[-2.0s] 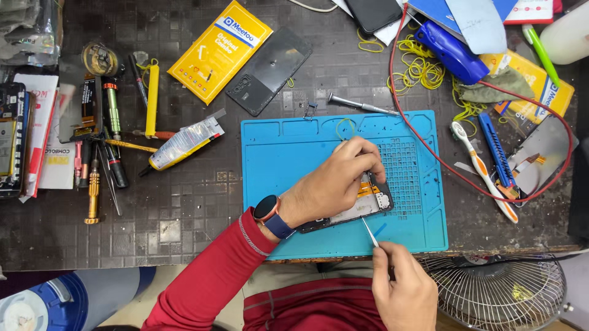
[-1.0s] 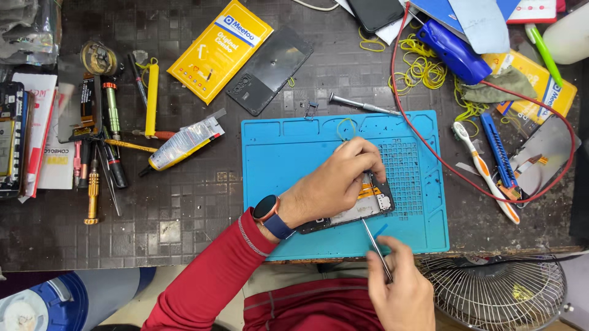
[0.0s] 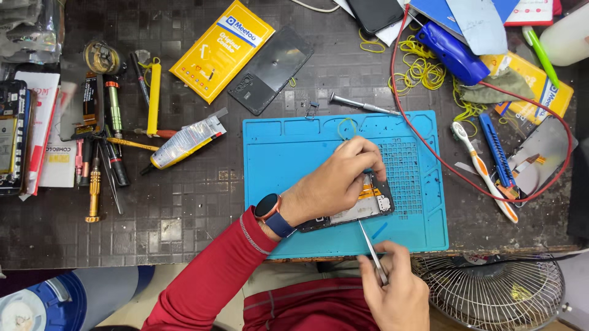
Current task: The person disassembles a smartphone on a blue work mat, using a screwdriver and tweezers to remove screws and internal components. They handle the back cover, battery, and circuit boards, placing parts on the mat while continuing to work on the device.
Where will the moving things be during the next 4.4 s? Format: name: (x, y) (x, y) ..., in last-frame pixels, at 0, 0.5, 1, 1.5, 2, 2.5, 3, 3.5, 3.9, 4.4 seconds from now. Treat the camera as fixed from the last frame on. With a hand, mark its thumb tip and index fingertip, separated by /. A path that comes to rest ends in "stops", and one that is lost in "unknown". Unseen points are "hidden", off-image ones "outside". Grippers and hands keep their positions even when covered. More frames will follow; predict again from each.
left hand: (356, 179)/(379, 177) (356, 179)/(378, 177) (355, 180)/(379, 178) (357, 178)/(380, 177) (357, 178)/(379, 177) (377, 189)/(379, 178) (382, 190)/(381, 178) stops
right hand: (363, 258)/(381, 248) (363, 256)/(383, 246) (366, 257)/(378, 251) (371, 254)/(378, 251) (371, 252)/(377, 248) (372, 252)/(379, 250) (374, 252)/(365, 271) (377, 261)/(378, 255) (375, 261)/(380, 258) (374, 263)/(373, 260)

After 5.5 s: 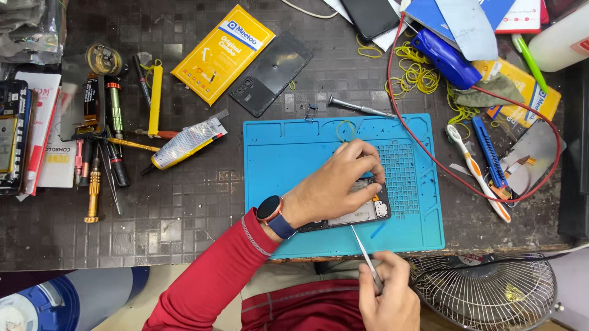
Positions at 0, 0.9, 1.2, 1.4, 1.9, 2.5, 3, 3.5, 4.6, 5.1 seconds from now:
right hand: (365, 268)/(381, 255) (356, 271)/(376, 253) (364, 267)/(369, 255) (359, 269)/(371, 251) (357, 269)/(373, 260) (355, 270)/(369, 260) (368, 268)/(371, 257) (359, 270)/(370, 259) (363, 263)/(369, 256) (360, 264)/(364, 259)

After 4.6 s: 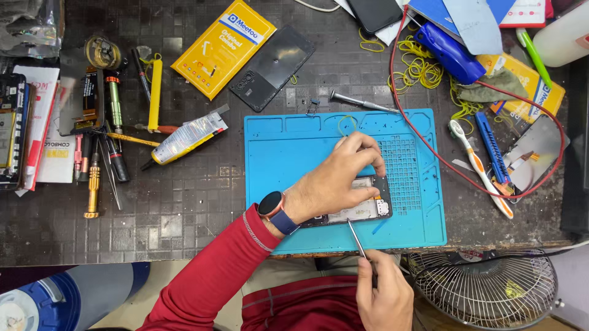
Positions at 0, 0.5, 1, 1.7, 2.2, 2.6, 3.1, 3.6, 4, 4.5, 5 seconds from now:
metal tweezers: (362, 252) (360, 253) (362, 255) (363, 254) (365, 252) (401, 236) (401, 239) (393, 238) (393, 240) (433, 261) (409, 234)
left hand: (375, 197)/(379, 174) (375, 195)/(379, 173) (374, 195)/(378, 173) (375, 197)/(378, 173) (375, 195)/(378, 172) (384, 200)/(390, 194) (374, 214)/(376, 213) (360, 215)/(365, 218) (357, 218)/(361, 218) (324, 165)/(315, 158) (363, 198)/(356, 188)
right hand: (363, 260)/(369, 252) (360, 261)/(365, 255) (360, 261)/(368, 256) (360, 258)/(368, 254) (362, 260)/(377, 252) (397, 241)/(411, 236) (396, 241)/(398, 227) (398, 246)/(396, 232) (397, 248)/(399, 234) (437, 264)/(437, 253) (411, 245)/(416, 228)

